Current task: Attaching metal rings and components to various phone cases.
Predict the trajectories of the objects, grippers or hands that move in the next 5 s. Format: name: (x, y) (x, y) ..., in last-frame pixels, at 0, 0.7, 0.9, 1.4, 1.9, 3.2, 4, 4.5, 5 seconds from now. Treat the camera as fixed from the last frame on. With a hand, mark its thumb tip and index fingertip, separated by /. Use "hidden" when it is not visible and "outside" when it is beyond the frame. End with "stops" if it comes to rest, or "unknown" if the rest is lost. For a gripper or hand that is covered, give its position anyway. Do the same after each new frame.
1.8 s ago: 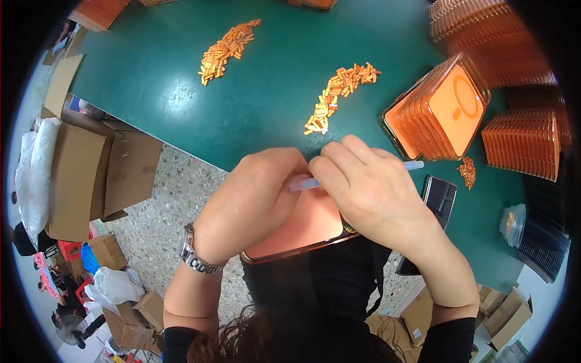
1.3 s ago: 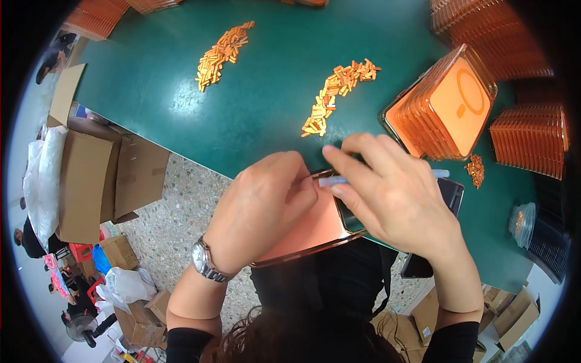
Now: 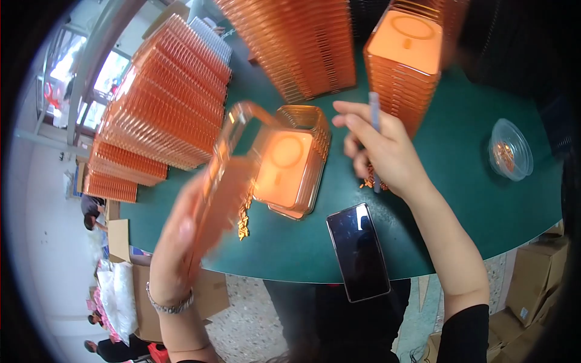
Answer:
pale blue pen tool: (376, 142) (342, 150) (346, 153) (349, 155) (343, 156) (363, 151) (209, 183) (254, 248) (293, 253)
orange phone case with clear rim: (227, 186) (281, 158) (274, 154) stops
orange phone case with clear rim: (409, 36) (409, 36) (409, 36) (409, 36) (409, 36) (282, 266) (292, 275) (282, 273) (285, 278)
left hand: (188, 219)/(220, 164) (295, 186)/(264, 140) (294, 193)/(254, 150) (232, 232)/(254, 208) (233, 195)/(133, 145) (252, 259)/(254, 246) (279, 265)/(279, 259) (264, 260)/(265, 254) (265, 256)/(266, 254)
right hand: (342, 121)/(333, 111) (323, 117)/(309, 120) (325, 121)/(311, 126) (325, 125)/(314, 131) (324, 124)/(313, 126) (336, 114)/(319, 89) (211, 193)/(217, 189) (247, 245)/(244, 241) (282, 255)/(274, 249)

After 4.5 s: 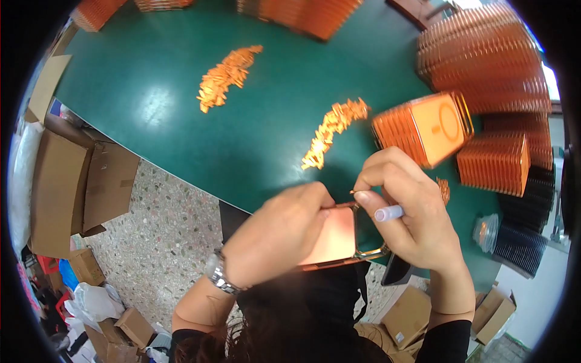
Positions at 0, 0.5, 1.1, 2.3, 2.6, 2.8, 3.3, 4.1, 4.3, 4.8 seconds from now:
pale blue pen tool: (392, 212) (377, 224) (377, 218) (394, 217) (391, 218) (391, 219) (392, 223) (390, 218) (388, 221) (366, 190)
orange phone case with clear rim: (329, 236) (318, 240) (321, 238) (326, 241) (329, 242) (331, 241) (324, 239) (324, 240) (325, 240) (311, 247)
left hand: (326, 214)/(327, 204) (324, 206)/(322, 203) (330, 208)/(317, 204) (327, 214)/(326, 209) (329, 218)/(330, 212) (327, 218)/(328, 211) (322, 212)/(324, 207) (334, 218)/(322, 214) (331, 217)/(324, 213) (312, 233)/(297, 236)
right hand: (362, 197)/(365, 190) (351, 216)/(354, 207) (348, 212)/(357, 206) (360, 218)/(354, 190) (360, 220)/(352, 194) (357, 220)/(352, 197) (356, 221)/(352, 195) (358, 219)/(353, 196) (353, 222)/(351, 201) (345, 186)/(335, 171)

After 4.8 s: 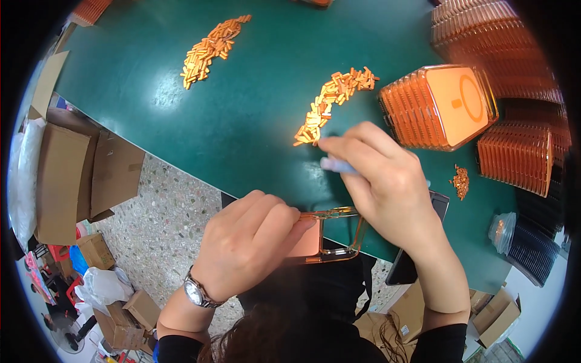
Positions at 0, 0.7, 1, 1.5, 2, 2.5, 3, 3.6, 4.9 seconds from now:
pale blue pen tool: (368, 172) (378, 173) (394, 214) (406, 211) (408, 217) (434, 231) (467, 183) (428, 216) (430, 215)
orange phone case with clear rim: (304, 236) (298, 244) (322, 243) (334, 238) (338, 237) (340, 240) (374, 234) (361, 226) (353, 222)
left hand: (303, 221)/(283, 225) (295, 230)/(290, 223) (318, 210)/(318, 206) (336, 209)/(331, 206) (346, 209)/(333, 212) (336, 202)/(343, 197) (366, 206)/(381, 199) (378, 196)/(376, 194) (375, 200)/(371, 196)
right hand: (343, 166)/(330, 148) (353, 173)/(350, 165) (355, 215)/(358, 204) (370, 211)/(372, 192) (367, 216)/(368, 194) (408, 220)/(419, 195) (452, 165)/(455, 164) (401, 216)/(405, 204) (394, 207)/(397, 197)

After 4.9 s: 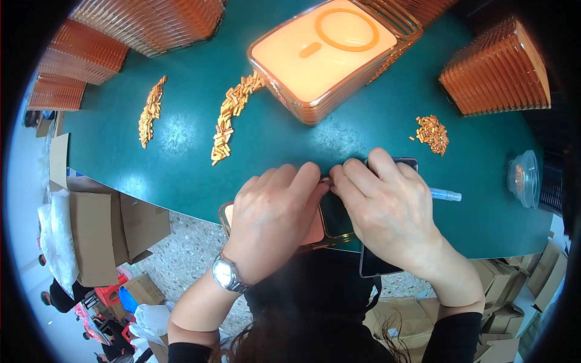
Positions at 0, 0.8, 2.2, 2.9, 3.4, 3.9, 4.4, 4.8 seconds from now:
pale blue pen tool: (395, 189) (400, 200) (440, 173) (450, 154) (443, 151) (445, 149) (442, 148) (439, 141)
orange phone case with clear rim: (292, 218) (284, 233) (325, 39) stops
orange phone case with clear rim: (531, 62) (531, 62) (531, 62) hidden (281, 219) (297, 214) (291, 211) (300, 208)
left hand: (318, 190)/(309, 187) (295, 207)/(288, 201) unknown
right hand: (344, 191)/(344, 180) (345, 213)/(339, 177) (380, 181)/(386, 160) (418, 145)/(424, 126) (415, 148)/(413, 140) (417, 148)/(419, 141) stops

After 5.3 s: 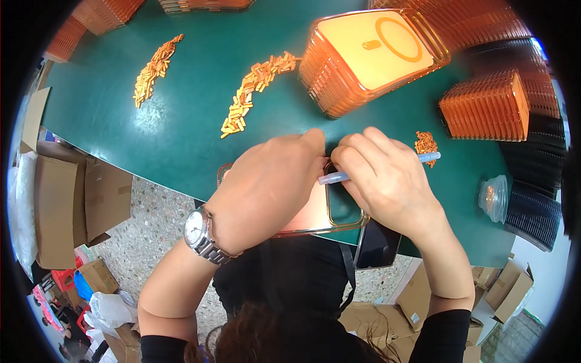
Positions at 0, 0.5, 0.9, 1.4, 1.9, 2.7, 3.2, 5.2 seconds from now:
pale blue pen tool: (379, 168) (365, 182) (379, 183) (369, 188) (327, 139) (318, 131) (302, 133) (327, 188)
orange phone case with clear rim: (300, 200) (275, 206) (273, 206) (271, 210) (246, 219) (245, 221) (246, 220) (242, 222)
left hand: (313, 160)/(302, 158) (309, 176)/(292, 171) (307, 177)/(291, 174) (304, 182)/(290, 181) (251, 196)/(251, 187) (249, 200)/(252, 191) (247, 199)/(252, 189) (256, 193)/(244, 186)
right hand: (344, 173)/(348, 164) (332, 183)/(332, 171) (330, 185)/(332, 167) (323, 184)/(325, 166) (301, 129)/(283, 90) (302, 122)/(305, 116) (289, 132)/(293, 125) (283, 196)/(276, 173)

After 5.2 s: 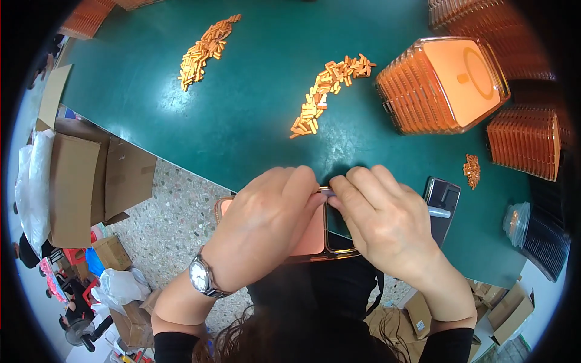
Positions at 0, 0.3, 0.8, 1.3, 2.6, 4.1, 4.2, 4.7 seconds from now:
pale blue pen tool: (387, 203) (370, 188) (248, 33) (272, 41) (396, 185) (501, 217) (494, 218) (466, 222)
orange phone case with clear rim: (295, 227) (297, 228) (309, 223) (311, 223) (327, 228) (459, 116) (488, 79) (452, 55)
left hand: (317, 201)/(307, 193) (311, 202)/(306, 193) (320, 204)/(318, 194) (316, 197)/(315, 188) (332, 186)/(328, 180) (448, 228)/(433, 92) (484, 142)/(469, 20) (444, 99)/(455, 9)
right hand: (341, 204)/(339, 181) (335, 191)/(335, 154) (237, 40)/(245, 32) (253, 49)/(266, 48) (367, 191)/(368, 181) (471, 183)/(482, 162) (459, 177)/(464, 154) (438, 190)/(447, 181)

